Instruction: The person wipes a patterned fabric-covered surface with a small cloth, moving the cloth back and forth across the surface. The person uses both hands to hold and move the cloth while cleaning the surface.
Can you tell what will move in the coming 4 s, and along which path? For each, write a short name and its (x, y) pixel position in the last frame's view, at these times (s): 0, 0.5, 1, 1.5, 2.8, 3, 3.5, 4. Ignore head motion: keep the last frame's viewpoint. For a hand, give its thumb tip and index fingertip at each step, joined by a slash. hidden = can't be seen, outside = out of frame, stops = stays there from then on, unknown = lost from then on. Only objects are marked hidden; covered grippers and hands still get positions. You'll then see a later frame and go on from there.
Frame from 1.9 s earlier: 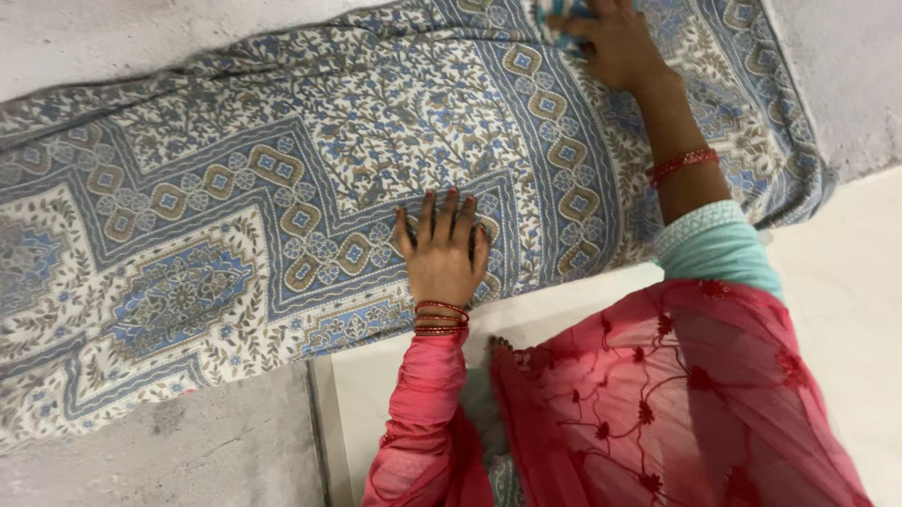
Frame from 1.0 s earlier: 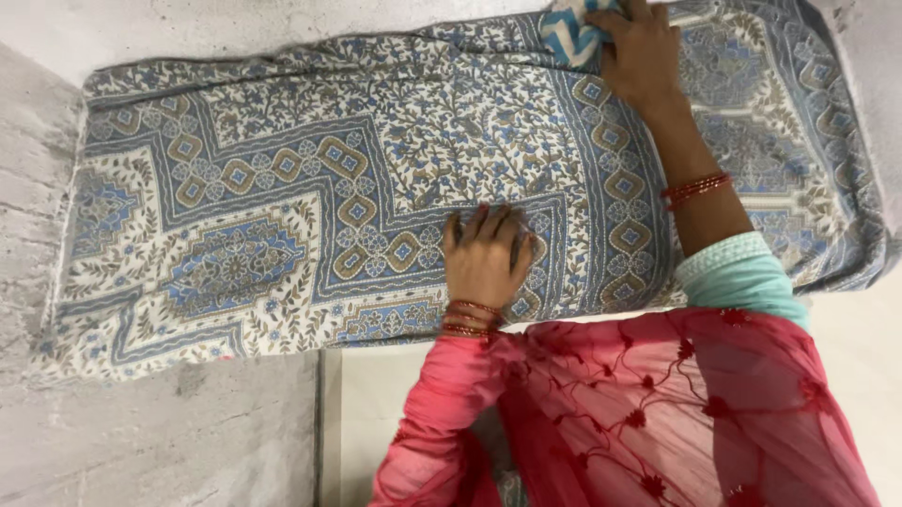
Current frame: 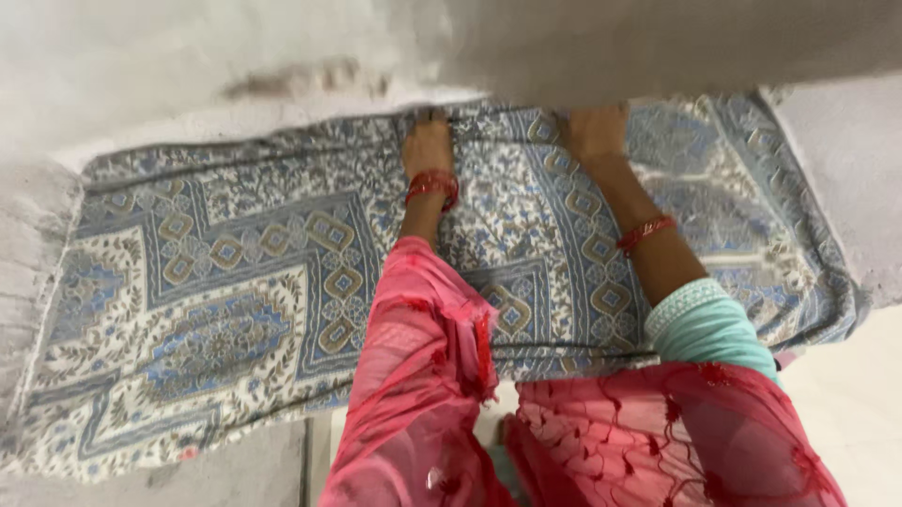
blue and white striped cloth: (563, 94) (553, 87) (573, 124) (657, 155) (732, 323) (616, 330) (480, 357) (423, 355)
left hand: (436, 125)/(437, 116) (468, 139)/(461, 94) (516, 204)/(544, 165) (548, 286)/(560, 248) (557, 377)/(559, 337) (523, 383)/(528, 354) (453, 399)/(456, 380) (384, 418)/(366, 390)
right hand: (556, 120)/(570, 104) (555, 115)/(554, 92) (586, 146)/(581, 126) (637, 192)/(641, 166) (723, 369)/(724, 332) (647, 376)/(639, 344) (496, 406)/(473, 373) (457, 369)/(434, 348)

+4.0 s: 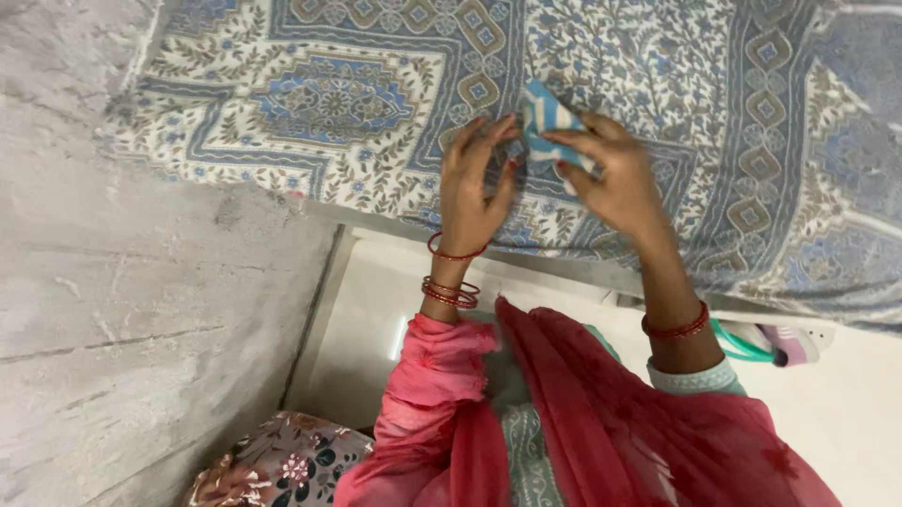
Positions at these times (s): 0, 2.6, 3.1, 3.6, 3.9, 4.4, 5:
blue and white striped cloth: (551, 127) hidden (133, 69) (179, 124) (285, 66) (495, 99) (647, 153)
left hand: (507, 162)/(508, 120) (481, 146)/(462, 108) (473, 142)/(457, 105) (472, 145)/(462, 108) (484, 160)/(466, 113) (464, 156)/(459, 139) (461, 172)/(457, 136)

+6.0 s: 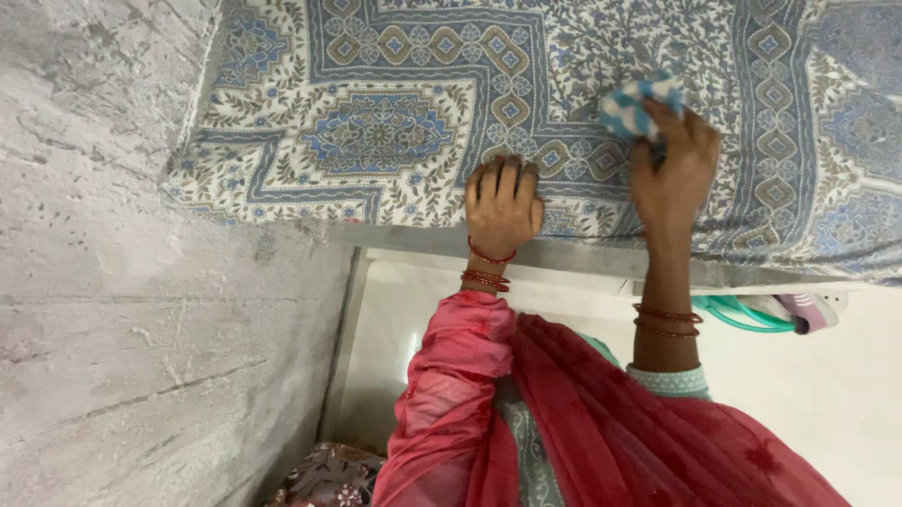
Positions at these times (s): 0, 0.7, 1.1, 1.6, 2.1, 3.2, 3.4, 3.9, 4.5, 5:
blue and white striped cloth: (638, 106) (597, 51) (795, 59) (858, 118) (758, 162) (733, 214) (862, 256) outside (776, 121) (793, 88)
left hand: (531, 190)/(529, 164) (530, 191)/(533, 149) (531, 189)/(530, 153) (530, 188)/(530, 152) (528, 187)/(530, 151) (653, 217)/(675, 178) (652, 220)/(671, 178) stops
right hand: (647, 146)/(651, 98) (580, 97)/(577, 60) (783, 80)/(796, 62) (839, 156)/(852, 136) (754, 195)/(771, 157) (762, 264)/(764, 224) (826, 282)/(863, 249) outside (757, 160)/(764, 124) (778, 114)/(801, 74)

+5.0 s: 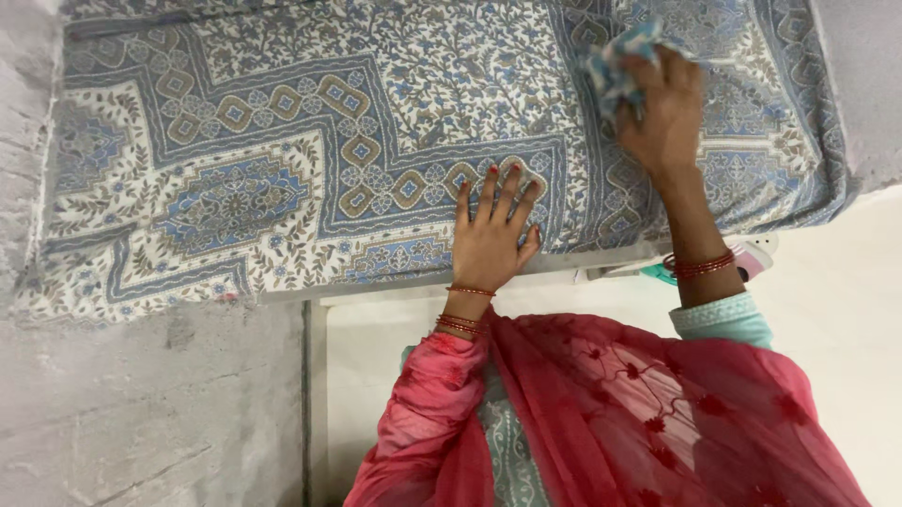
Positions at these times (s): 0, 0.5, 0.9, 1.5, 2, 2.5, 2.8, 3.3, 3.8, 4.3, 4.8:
blue and white striped cloth: (623, 65) (678, 20) (679, 15) (779, 53) (520, 83) (475, 56) (458, 38) (358, 99) (329, 153) (258, 150) (253, 67)
left hand: (534, 223)/(534, 180) (535, 220)/(536, 177) (536, 218)/(536, 177) (538, 215)/(535, 183) (458, 193)/(450, 162) (456, 193)/(446, 166) (454, 196)/(445, 167) (420, 209)/(407, 179) (355, 214)/(334, 188) stops
right hand: (621, 91)/(624, 52) (689, 59)/(679, 21) (702, 53)/(694, 24) (750, 74)/(759, 47) (509, 155)/(489, 129) (459, 111)/(436, 84) (461, 64)/(445, 24) (397, 127)/(370, 110) (369, 182)/(336, 173) (296, 165)/(266, 155) (245, 112)/(218, 94)

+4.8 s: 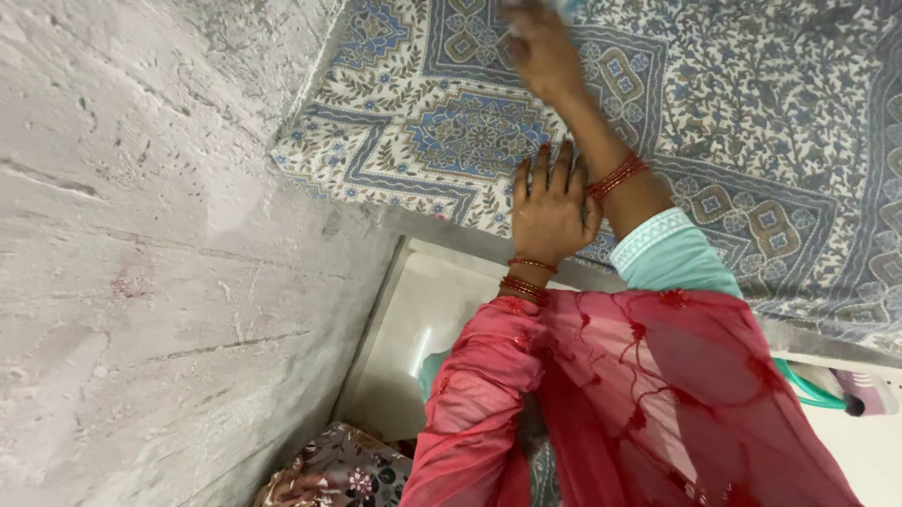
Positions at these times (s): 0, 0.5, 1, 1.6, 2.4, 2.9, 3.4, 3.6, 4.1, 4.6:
blue and white striped cloth: (552, 8) (449, 77) (333, 154) (514, 134) (778, 200) (835, 242) (836, 223) (866, 234) (865, 164) outside
left hand: (589, 198)/(576, 161) (582, 199)/(566, 162) (588, 199)/(575, 155) (583, 195)/(571, 167) (586, 198)/(582, 166) (588, 198)/(586, 167) (677, 205)/(675, 178) (718, 237)/(727, 197) stops

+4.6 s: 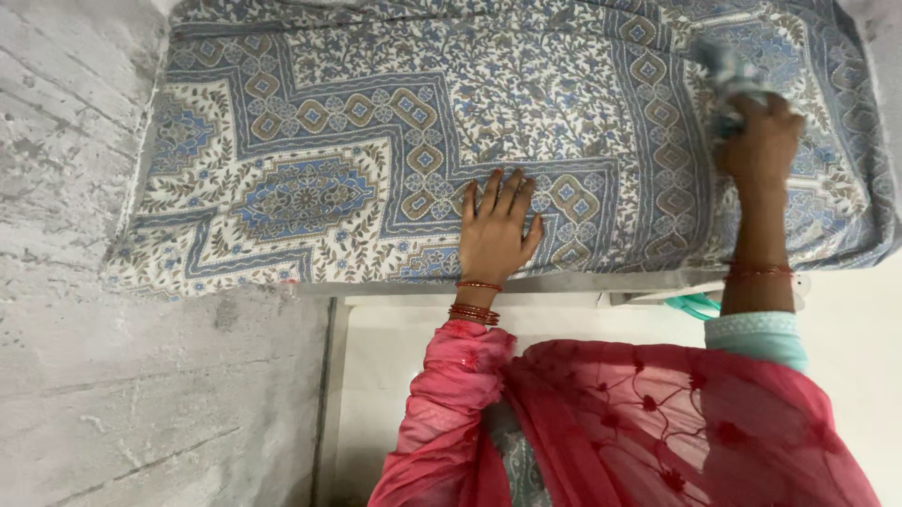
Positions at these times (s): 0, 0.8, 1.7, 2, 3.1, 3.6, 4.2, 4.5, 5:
blue and white striped cloth: (733, 82) (704, 191) (587, 227) (606, 172) (346, 177) (247, 205) (173, 272) (210, 313) (445, 211)
left hand: (537, 215)/(528, 181) (535, 215)/(527, 181) (533, 217)/(526, 182) (521, 245)/(519, 217) (505, 295)/(486, 252) (501, 293)/(484, 247) (497, 293)/(482, 250) (499, 292)/(484, 249) (489, 289)/(488, 244)
right hand: (719, 139)/(726, 109) (695, 240)/(690, 204) (601, 273)/(585, 244) (600, 206)/(596, 175) (364, 204)/(336, 192) (277, 243)/(242, 238) (220, 275)/(179, 278) (249, 308)/(225, 324) (514, 216)/(476, 220)

